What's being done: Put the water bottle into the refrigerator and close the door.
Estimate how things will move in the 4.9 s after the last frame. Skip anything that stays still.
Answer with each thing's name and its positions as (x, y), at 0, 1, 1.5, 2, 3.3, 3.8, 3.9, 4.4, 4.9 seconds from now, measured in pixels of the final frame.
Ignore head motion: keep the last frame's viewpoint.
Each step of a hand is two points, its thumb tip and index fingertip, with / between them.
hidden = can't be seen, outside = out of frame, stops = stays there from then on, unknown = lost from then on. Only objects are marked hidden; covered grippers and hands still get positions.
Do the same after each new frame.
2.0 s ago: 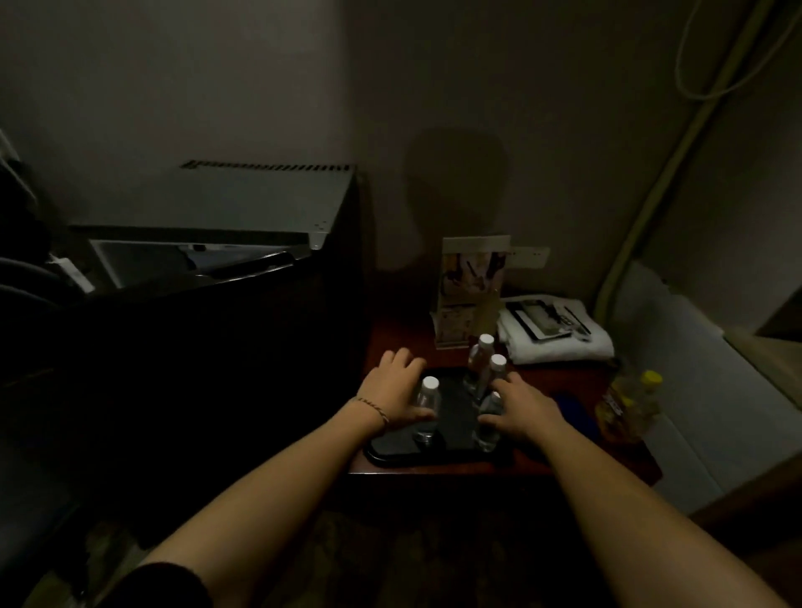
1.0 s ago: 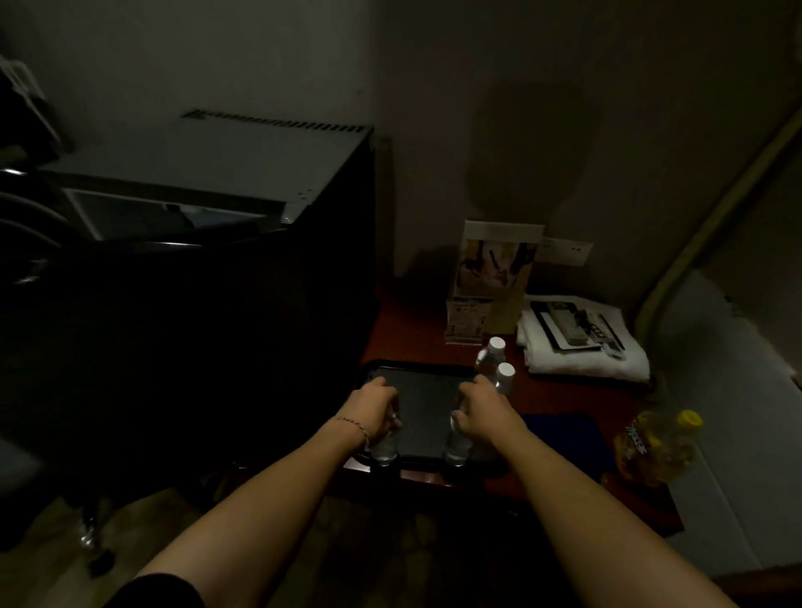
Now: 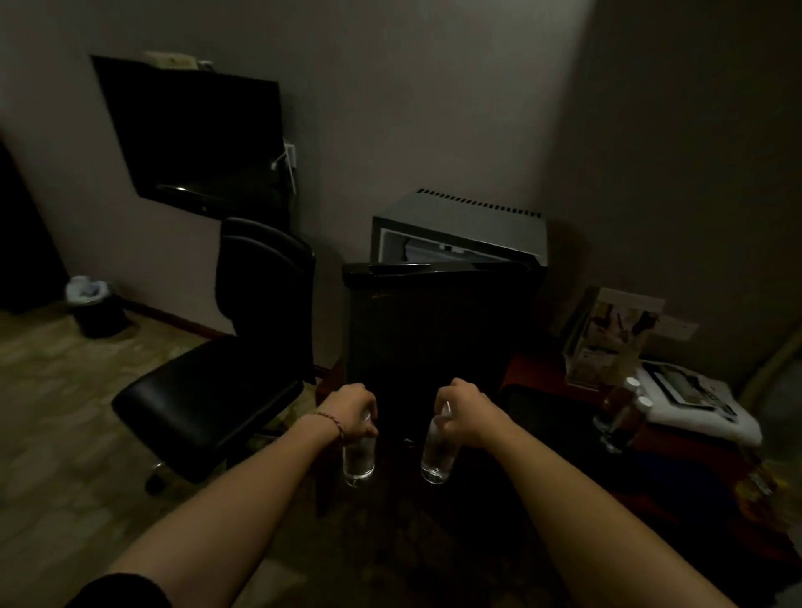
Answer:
clear water bottle with white cap: (358, 451) (226, 353) (269, 323) (295, 329) (329, 362) (360, 346) (369, 340) (387, 337) (395, 339)
clear water bottle with white cap: (440, 449) (272, 373) (315, 333) (324, 353) (373, 420) (398, 368) (405, 358) (419, 351) (427, 353)
black mini fridge door: (432, 351) (432, 351) (432, 351) (432, 351) (506, 422) (544, 416) stops
left hand: (378, 427)/(376, 410) (241, 329)/(246, 320) (283, 307)/(287, 299) (308, 312)/(314, 306) (341, 343)/(347, 337) (373, 327)/(377, 319) (380, 322)/(383, 315) (395, 313)/(399, 311) (406, 317)/(408, 317)
right hand: (437, 420)/(434, 406) (270, 345)/(273, 338) (311, 317)/(314, 309) (325, 330)/(328, 323) (378, 389)/(377, 381) (398, 341)/(403, 335) (403, 335)/(409, 327) (418, 327)/(417, 320) (424, 328)/(425, 324)

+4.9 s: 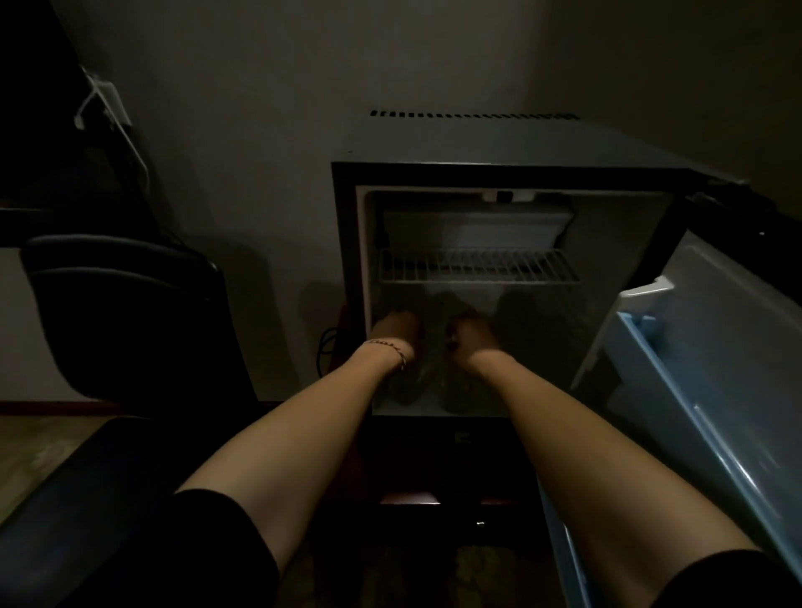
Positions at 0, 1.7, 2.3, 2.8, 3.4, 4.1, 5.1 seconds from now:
clear water bottle with white cap: (406, 374) (413, 335) (417, 324) stops
clear water bottle with white cap: (457, 376) (441, 336) (445, 325) stops
left hand: (420, 337)/(418, 333) (430, 310)/(424, 303) (454, 386)/(428, 358) outside unknown
right hand: (450, 345)/(445, 335) (432, 314)/(433, 304) (469, 382)/(472, 348) outside unknown

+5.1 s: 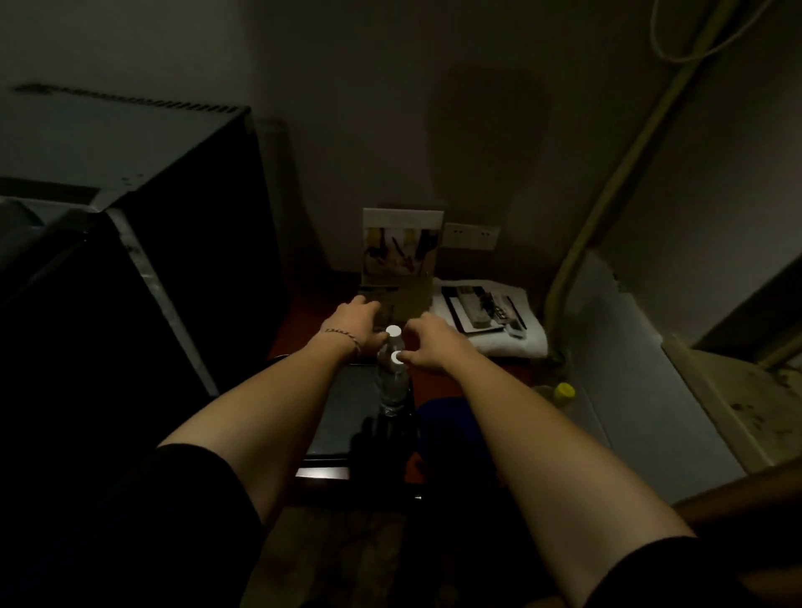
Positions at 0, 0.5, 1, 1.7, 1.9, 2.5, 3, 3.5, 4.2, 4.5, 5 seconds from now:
clear water bottle with white cap: (391, 351) (390, 352) (387, 362) (324, 436) (286, 527) outside outside outside outside outside outside
clear water bottle with white cap: (395, 385) (394, 381) (397, 385) (394, 445) (364, 512) outside outside outside outside outside (5, 371)
left hand: (390, 335)/(380, 314) (398, 342)/(399, 324) (394, 347)/(392, 333) (348, 426)/(337, 405) (309, 497)/(294, 471) outside outside outside outside outside outside
right hand: (397, 352)/(405, 334) (387, 371)/(392, 352) (392, 370)/(402, 361) (379, 427)/(392, 410) (350, 486)/(360, 459) outside outside outside outside outside outside

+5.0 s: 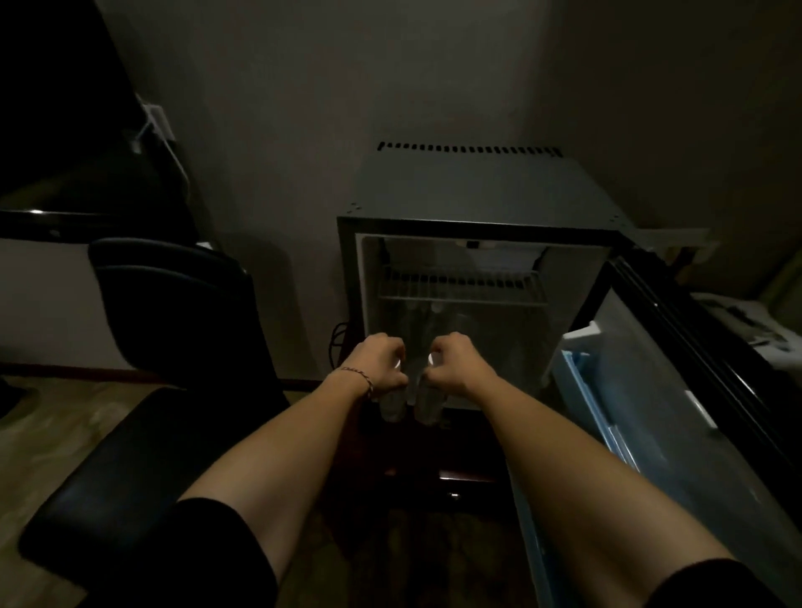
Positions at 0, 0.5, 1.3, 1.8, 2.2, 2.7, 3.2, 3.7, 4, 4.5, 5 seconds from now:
clear water bottle with white cap: (393, 394) (402, 371) (408, 358) (407, 355) (414, 352) (414, 352) (414, 352) (414, 352) (414, 352) (414, 352) hidden
clear water bottle with white cap: (430, 394) (448, 373) (437, 358) (437, 355) (446, 352) (446, 352) (446, 352) (446, 352) (446, 352) (446, 352) hidden
black mini fridge door: (664, 432) (664, 432) (664, 432) (664, 432) (664, 432) (664, 432) (664, 432) (613, 477) (583, 491) (483, 472) (476, 396)
left hand: (406, 376)/(404, 360) (414, 356)/(413, 346) (423, 332)/(425, 318) (424, 331)/(425, 321) (422, 351)/(415, 343) (427, 411)/(412, 388) (461, 491)/(431, 450) (438, 555)/(409, 479) (396, 542)/(370, 478) (335, 446)/(313, 406) (318, 299)/(305, 295)
right hand: (425, 376)/(424, 362) (440, 352)/(441, 341) (431, 330)/(433, 323) (433, 337)/(437, 321) (434, 355)/(438, 343) (432, 431)/(444, 401) (563, 467)/(609, 403) (667, 552)/(785, 487) (570, 542)/(673, 473) (362, 455)/(434, 387) (378, 333)/(405, 279)

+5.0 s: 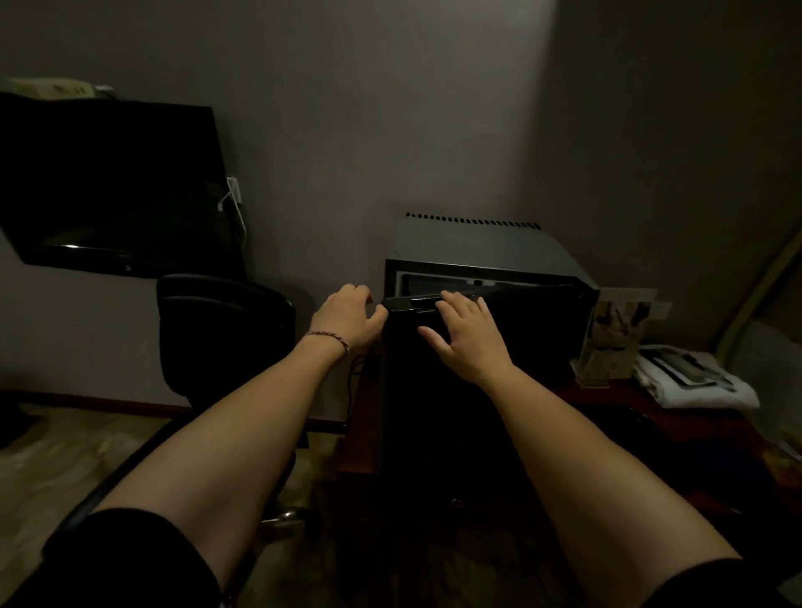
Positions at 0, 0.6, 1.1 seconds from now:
black mini fridge door: (482, 382) (478, 351) (463, 349)
left hand: (384, 304)/(371, 304) (389, 287)/(374, 292) (412, 274)/(389, 301)
right hand: (423, 326)/(438, 296) (403, 303)/(431, 268) (407, 309)/(427, 276)

